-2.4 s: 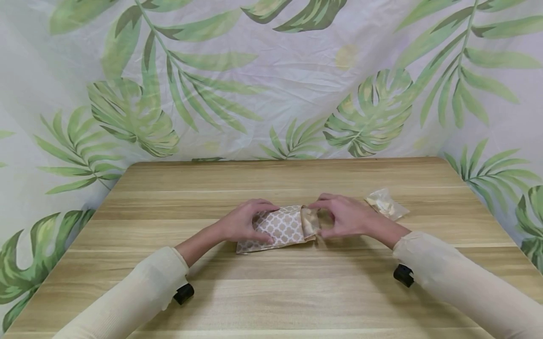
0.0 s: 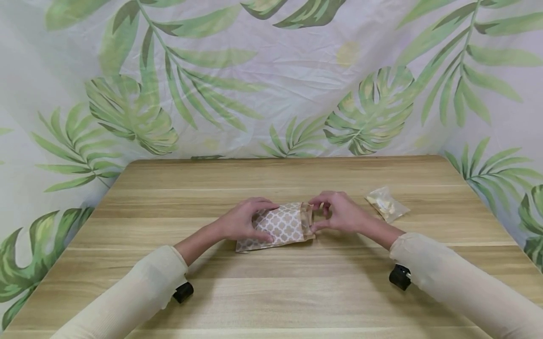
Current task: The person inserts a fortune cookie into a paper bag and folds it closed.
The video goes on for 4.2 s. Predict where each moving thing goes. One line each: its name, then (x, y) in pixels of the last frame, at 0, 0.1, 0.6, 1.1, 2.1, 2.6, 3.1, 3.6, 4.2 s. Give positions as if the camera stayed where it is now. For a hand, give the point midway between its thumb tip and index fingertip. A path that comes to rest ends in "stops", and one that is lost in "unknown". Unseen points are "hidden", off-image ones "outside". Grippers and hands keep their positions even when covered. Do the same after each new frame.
right hand: (300, 217) (298, 218) (293, 219) (292, 221) (291, 225) (292, 225) (289, 223) (297, 214) (332, 200)

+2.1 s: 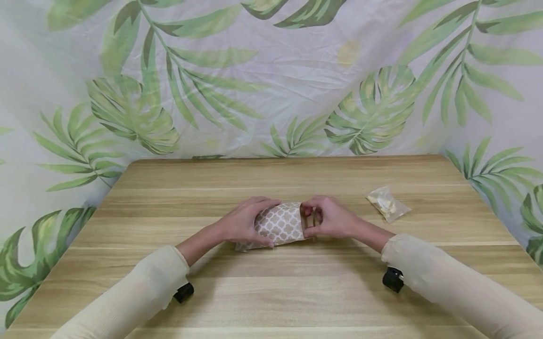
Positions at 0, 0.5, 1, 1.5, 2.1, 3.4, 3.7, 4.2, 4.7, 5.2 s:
wrapped fortune cookie: (389, 204) (389, 204) (389, 204) (389, 204) hidden (386, 205) (388, 204) (385, 204) (383, 203) (375, 203)
right hand: (292, 225) (293, 225) (290, 222) (298, 214) (333, 200) (373, 201) (379, 206) (380, 205) (378, 203) (367, 201)

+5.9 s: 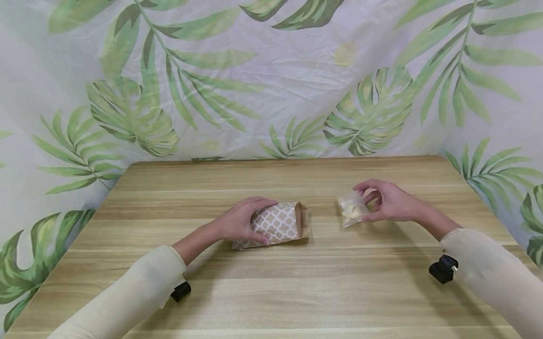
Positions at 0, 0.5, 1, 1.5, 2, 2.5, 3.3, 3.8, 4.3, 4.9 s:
wrapped fortune cookie: (352, 208) (340, 212) (332, 214) (323, 215) (317, 213) (313, 219) (308, 216) (306, 217) (304, 218) (302, 219)
right hand: (347, 205) (335, 209) (327, 210) (319, 211) (315, 210) (309, 214) (302, 208) (299, 213) (300, 212) (297, 216)

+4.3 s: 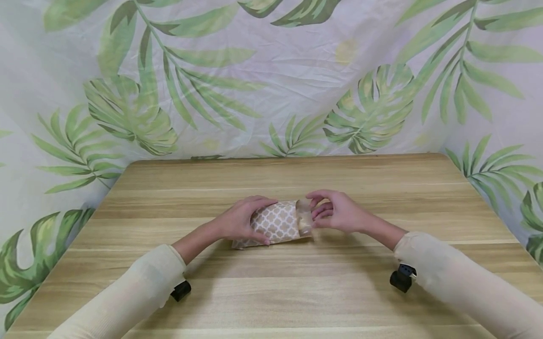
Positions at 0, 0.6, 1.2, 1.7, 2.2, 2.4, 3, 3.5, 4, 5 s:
patterned paper bag: (271, 224) (272, 224) (271, 223) (271, 224) (270, 223) (270, 222) (271, 223) (272, 228) (277, 226) (292, 217)
left hand: (265, 221) (265, 220) (264, 219) (259, 221) (262, 221) (262, 219) (263, 218) (264, 208) (267, 202) (273, 195)
right hand: (299, 211) (296, 215) (290, 216) (290, 218) (286, 218) (285, 217) (290, 211) (303, 210) (299, 207) (296, 197)

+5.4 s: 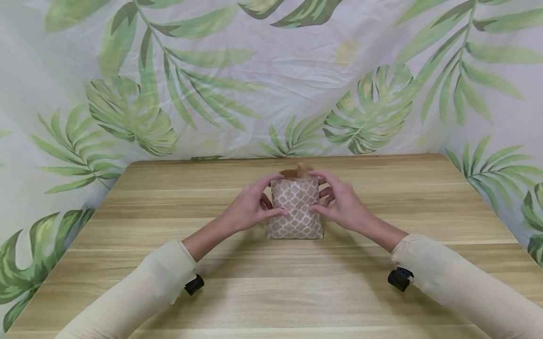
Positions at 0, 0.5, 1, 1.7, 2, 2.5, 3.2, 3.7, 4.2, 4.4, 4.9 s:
patterned paper bag: (295, 207) (296, 202) (295, 200) (296, 202) (296, 203) (296, 203) (295, 205) (295, 206) (297, 218) stops
left hand: (276, 195) (276, 194) (275, 196) (276, 201) (281, 192) (281, 184) (280, 185) stops
right hand: (299, 191) (301, 189) (301, 191) (300, 195) (295, 189) (295, 182) stops

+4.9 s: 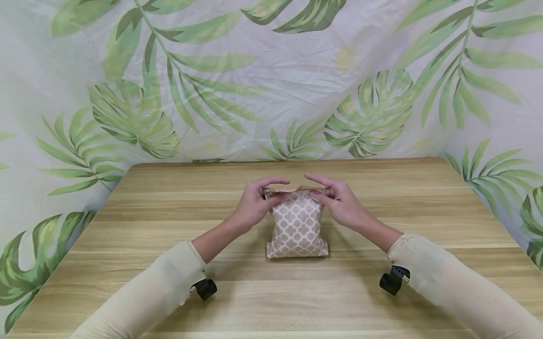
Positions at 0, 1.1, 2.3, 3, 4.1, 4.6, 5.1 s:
left hand: (279, 190) (272, 193) (276, 195) (281, 201) (294, 193) (299, 192) (302, 193)
right hand: (297, 184) (303, 193) (302, 201) (301, 197) stops

